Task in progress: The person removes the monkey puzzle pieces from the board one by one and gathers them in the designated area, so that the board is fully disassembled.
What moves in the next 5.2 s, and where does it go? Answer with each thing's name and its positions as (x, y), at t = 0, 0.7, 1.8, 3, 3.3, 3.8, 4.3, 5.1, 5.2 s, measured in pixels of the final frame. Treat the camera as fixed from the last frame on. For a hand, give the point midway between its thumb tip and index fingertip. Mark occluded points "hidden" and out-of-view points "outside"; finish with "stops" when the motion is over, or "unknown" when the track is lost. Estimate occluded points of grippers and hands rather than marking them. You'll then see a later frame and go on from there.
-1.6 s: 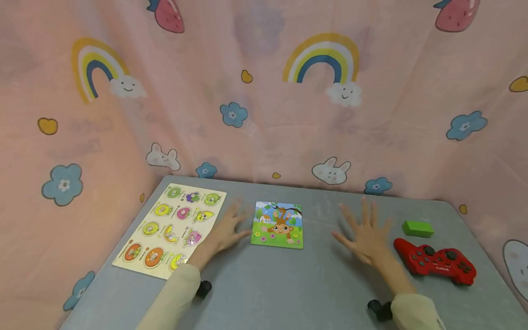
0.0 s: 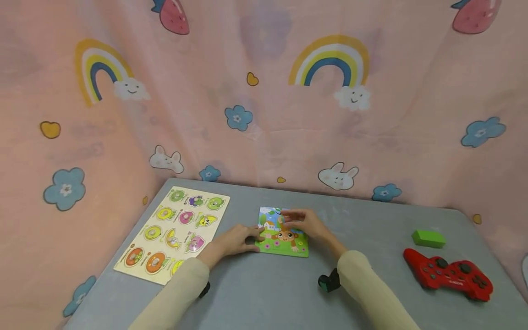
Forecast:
jigsaw piece with sky and green tree: (268, 215) (268, 215) (268, 215) (269, 214) (276, 212) (290, 213) (305, 214) (322, 218) (323, 218)
right hand: (291, 218) (277, 216) (274, 216) (276, 214) (282, 211) (297, 212) (312, 212) (329, 217) (330, 217)

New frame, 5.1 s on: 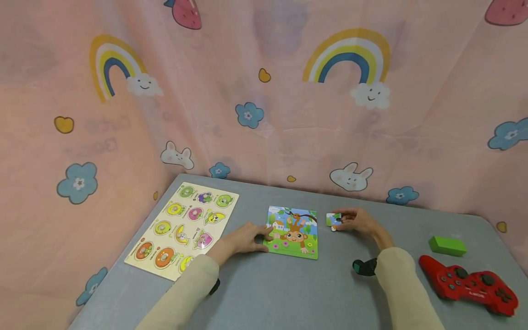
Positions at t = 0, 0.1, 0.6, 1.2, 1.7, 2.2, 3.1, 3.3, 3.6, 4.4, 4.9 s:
right hand: (340, 218) (341, 219) (341, 219) (351, 214) (347, 213) (336, 213) (308, 213) (305, 215) (302, 217) (298, 217) (298, 218)

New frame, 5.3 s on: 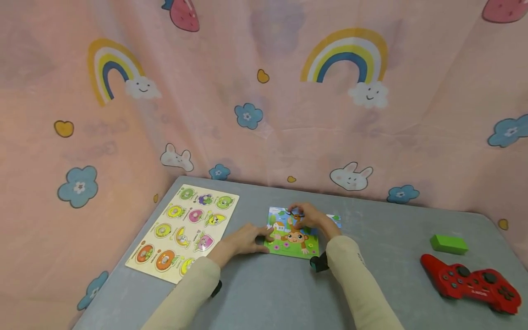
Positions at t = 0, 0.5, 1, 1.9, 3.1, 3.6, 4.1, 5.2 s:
jigsaw piece with monkey's tail: (293, 215) (289, 216) (289, 216) (291, 216) (304, 217) (316, 219) (331, 220) (355, 223)
right hand: (298, 219) (301, 217) (301, 216) (304, 215) (317, 215) (328, 217) (341, 219) (368, 223)

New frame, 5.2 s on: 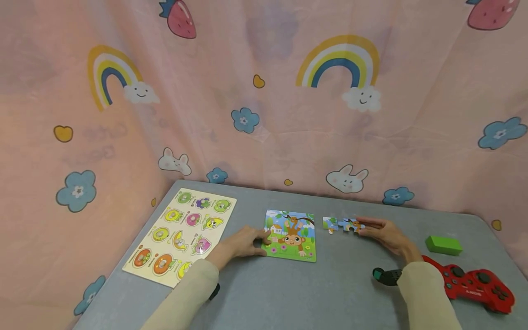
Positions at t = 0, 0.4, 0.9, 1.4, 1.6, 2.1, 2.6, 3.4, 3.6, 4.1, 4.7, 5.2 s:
right hand: (364, 224) (364, 223) (364, 222) (365, 223) (366, 222) (370, 221) (370, 219) (354, 215) (348, 214) (331, 212) (315, 219) (313, 223)

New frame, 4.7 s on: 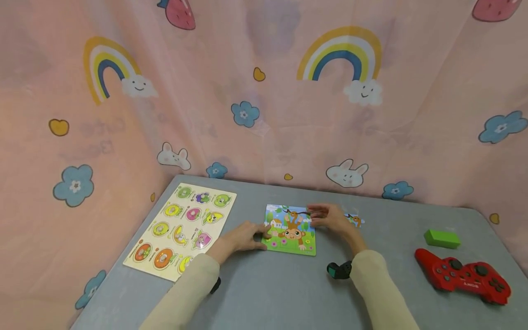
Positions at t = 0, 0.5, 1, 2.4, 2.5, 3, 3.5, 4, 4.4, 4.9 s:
jigsaw piece with sky and branch: (306, 215) (306, 215) (307, 215) (304, 217) (304, 217) (305, 216) (310, 218) (319, 219) (330, 220) (347, 222)
right hand: (315, 214) (313, 218) (311, 218) (309, 217) (309, 217) (312, 213) (317, 214) (326, 216) (336, 218) (355, 219)

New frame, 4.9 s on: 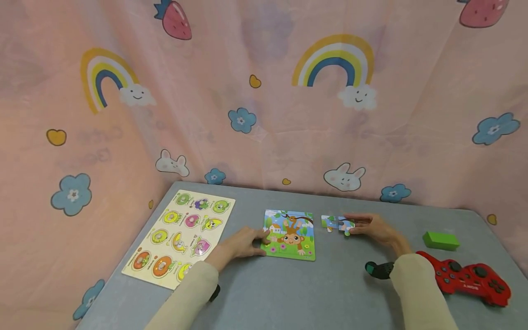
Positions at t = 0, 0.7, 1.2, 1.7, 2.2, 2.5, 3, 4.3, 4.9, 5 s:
jigsaw piece with sky and branch: (346, 225) (372, 226) stops
right hand: (353, 222) (378, 223) (378, 224) (379, 225) (383, 221) (387, 217) (380, 216) (292, 226) (286, 231) (286, 231)

